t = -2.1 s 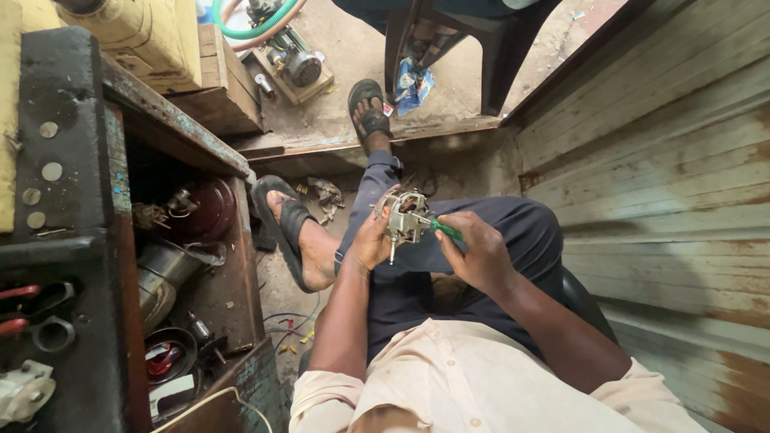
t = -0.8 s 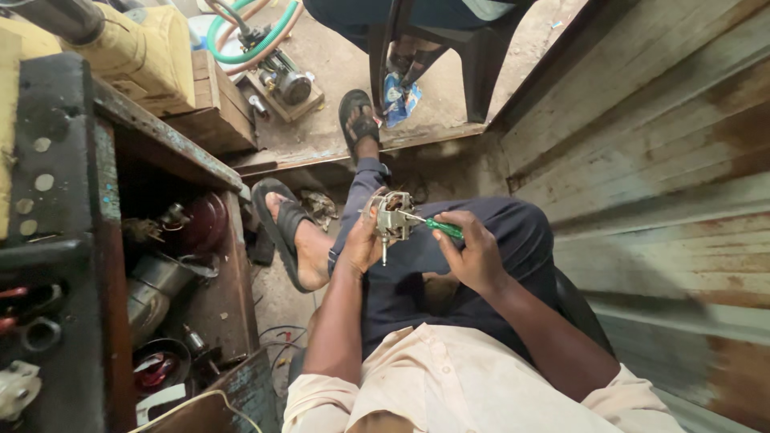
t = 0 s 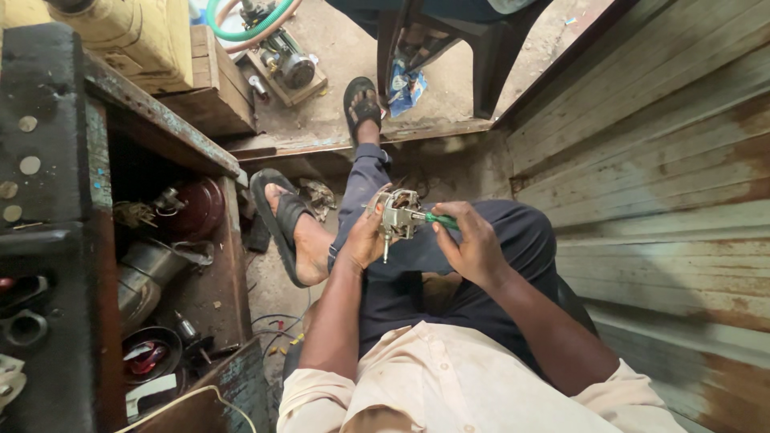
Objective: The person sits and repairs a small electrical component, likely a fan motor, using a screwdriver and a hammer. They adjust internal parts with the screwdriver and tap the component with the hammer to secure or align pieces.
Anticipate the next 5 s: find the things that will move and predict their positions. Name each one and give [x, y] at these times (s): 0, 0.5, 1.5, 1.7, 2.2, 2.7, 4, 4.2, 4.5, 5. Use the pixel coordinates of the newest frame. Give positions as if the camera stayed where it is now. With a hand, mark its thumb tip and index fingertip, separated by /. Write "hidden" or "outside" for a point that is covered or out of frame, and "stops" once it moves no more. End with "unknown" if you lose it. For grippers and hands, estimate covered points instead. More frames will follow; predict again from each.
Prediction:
green-handled screwdriver: [437, 219] [438, 218] [421, 214] [424, 213] [426, 208] [425, 204] [465, 222] hidden hidden hidden
right hand: [436, 225]/[441, 207] [434, 224]/[439, 209] [431, 222]/[428, 207] [430, 223]/[428, 203] [427, 214]/[427, 193] [428, 207]/[429, 189] [469, 183]/[470, 167] [425, 211]/[430, 195] [415, 208]/[426, 207] [418, 203]/[430, 207]

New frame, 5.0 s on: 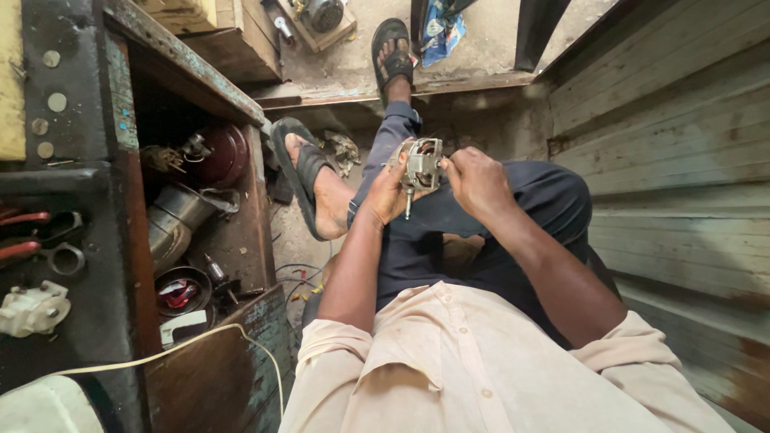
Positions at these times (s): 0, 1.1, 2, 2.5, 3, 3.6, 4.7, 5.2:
small metal fan motor: [422, 165] [436, 166] [441, 162] [416, 139] [323, 182] [249, 195] [220, 202] [270, 183]
green-handled screwdriver: hidden [543, 147] [576, 120] [501, 117] [411, 113] [78, 202] outside outside
dark-handled metal hammer: [40, 182] [40, 182] [40, 182] [40, 182] [40, 182] [40, 182] outside [385, 160]
left hand: [401, 157]/[412, 140] [444, 176]/[419, 133] [446, 170]/[425, 130] [413, 145]/[399, 116] [317, 187]/[295, 148] [250, 198]/[216, 164] [236, 209]/[198, 169] [269, 188]/[246, 155]
right hand: [443, 164]/[455, 169] [534, 141]/[539, 127] [565, 119]/[577, 103] [528, 105]/[525, 113] [419, 130]/[412, 121] [110, 208]/[64, 197] [24, 145]/outside [363, 201]/[367, 175]

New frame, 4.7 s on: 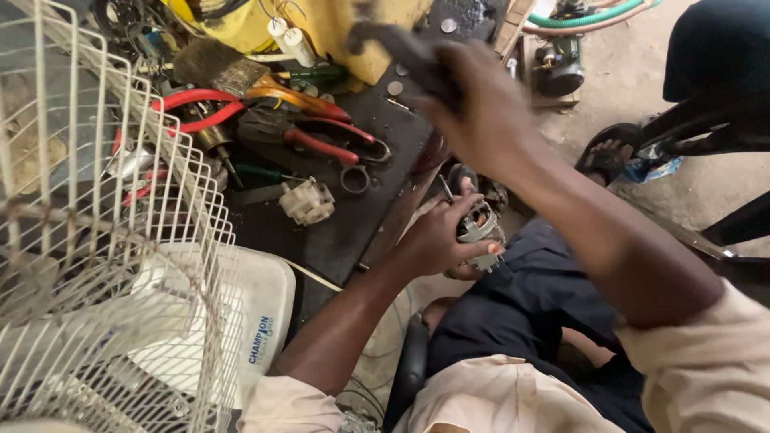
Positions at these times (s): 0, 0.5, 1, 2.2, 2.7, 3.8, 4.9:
small metal fan motor: [480, 232] [526, 250] [674, 388] outside [632, 399] [620, 377] [612, 372]
dark-handled metal hammer: [415, 60] [635, 313] [696, 381] [709, 415] [692, 406] outside [656, 429]
left hand: [496, 253]/[479, 192] [530, 257]/[522, 213] [674, 419]/[671, 330] [678, 380]/[710, 376] [613, 345]/[655, 375] [637, 380]/[608, 333] [633, 381]/[602, 328]
right hand: [433, 105]/[442, 61] [594, 330]/[607, 309] [683, 404]/[673, 355] outside/[682, 388] outside/[676, 380] outside outside

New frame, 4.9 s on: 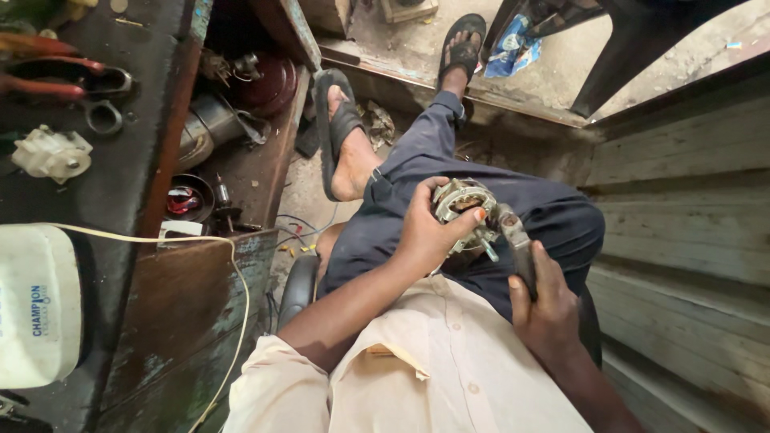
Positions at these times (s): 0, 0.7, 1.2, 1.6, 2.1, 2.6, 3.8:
small metal fan motor: [466, 215] [476, 223] [456, 222] [459, 208] [463, 211] [468, 233] [466, 243]
dark-handled metal hammer: [520, 250] [597, 287] [573, 290] [541, 275] [540, 271] [557, 271] [552, 265]
left hand: [479, 214]/[450, 182] [455, 232]/[475, 176] [416, 211]/[467, 174] [433, 202]/[453, 171] [469, 205]/[453, 179] [468, 228]/[462, 196] [457, 229]/[465, 217]
right hand: [519, 281]/[545, 249] [566, 304]/[589, 281] [557, 310]/[592, 280] [532, 301]/[569, 274] [530, 302]/[567, 274] [537, 302]/[572, 262] [541, 293]/[547, 271]

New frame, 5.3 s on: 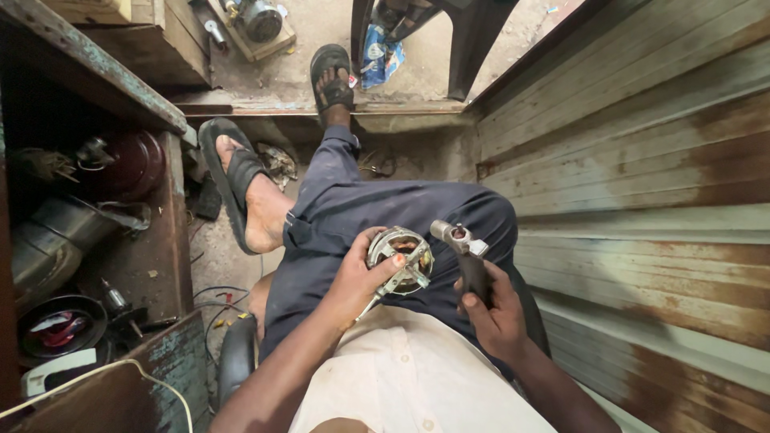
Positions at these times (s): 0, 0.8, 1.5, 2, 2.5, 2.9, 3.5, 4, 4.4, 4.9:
small metal fan motor: [399, 261] [406, 260] [410, 262] [401, 248] [400, 246] [393, 251] [389, 253] [386, 242] [373, 233] [354, 229]
dark-handled metal hammer: [469, 265] [478, 270] [467, 268] [526, 263] [498, 272] [489, 275] [490, 259] [486, 264] [489, 266] [482, 272]
left hand: [400, 257]/[392, 231] [412, 264]/[395, 224] [414, 270]/[403, 231] [424, 281]/[379, 212] [422, 282]/[380, 212] [414, 283]/[379, 215] [406, 284]/[375, 217] [404, 271]/[368, 209] [360, 239]/[359, 209] [330, 223]/[345, 208]
right hand: [469, 296]/[474, 261] [480, 295]/[492, 256] [482, 294]/[485, 252] [513, 297]/[518, 270] [495, 303]/[505, 260] [488, 305]/[501, 266] [493, 292]/[496, 252] [489, 297]/[491, 256] [489, 299]/[494, 259] [484, 306]/[493, 263]

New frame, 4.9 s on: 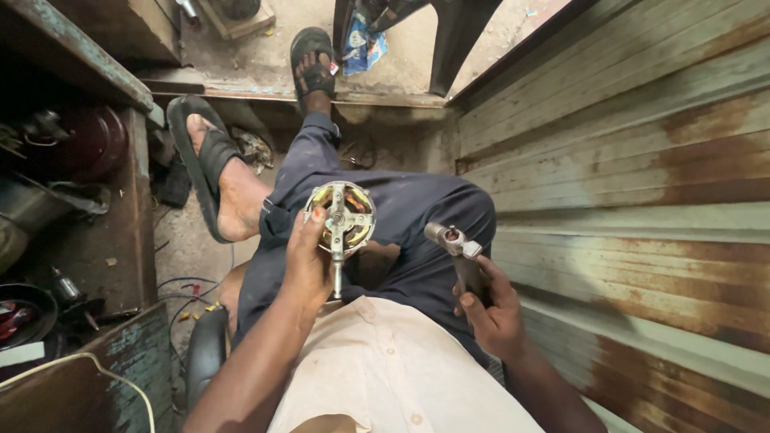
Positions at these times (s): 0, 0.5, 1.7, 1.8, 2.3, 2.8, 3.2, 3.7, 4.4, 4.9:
small metal fan motor: [340, 216] [343, 216] [346, 212] [348, 214] [349, 211] [339, 196] [338, 192] [337, 194] stops
dark-handled metal hammer: [466, 265] [462, 265] [446, 271] [444, 270] [447, 268] [456, 261] [399, 261] [453, 276] [435, 245] [443, 254]
left hand: [317, 209]/[332, 196] [299, 208]/[341, 195] [318, 207]/[332, 196] [322, 209]/[331, 199] [324, 210]/[331, 200] [303, 196]/[324, 184] [322, 194]/[315, 190] [326, 194]/[313, 186] [320, 195]/[320, 192] [322, 201]/[314, 195]
right hand: [466, 297]/[476, 256] [463, 298]/[468, 258] [439, 304]/[454, 259] [440, 303]/[454, 258] [443, 301]/[456, 258] [451, 294]/[457, 257] [405, 294]/[412, 244] [415, 290]/[419, 263] [433, 276]/[449, 229] [436, 288]/[446, 253]

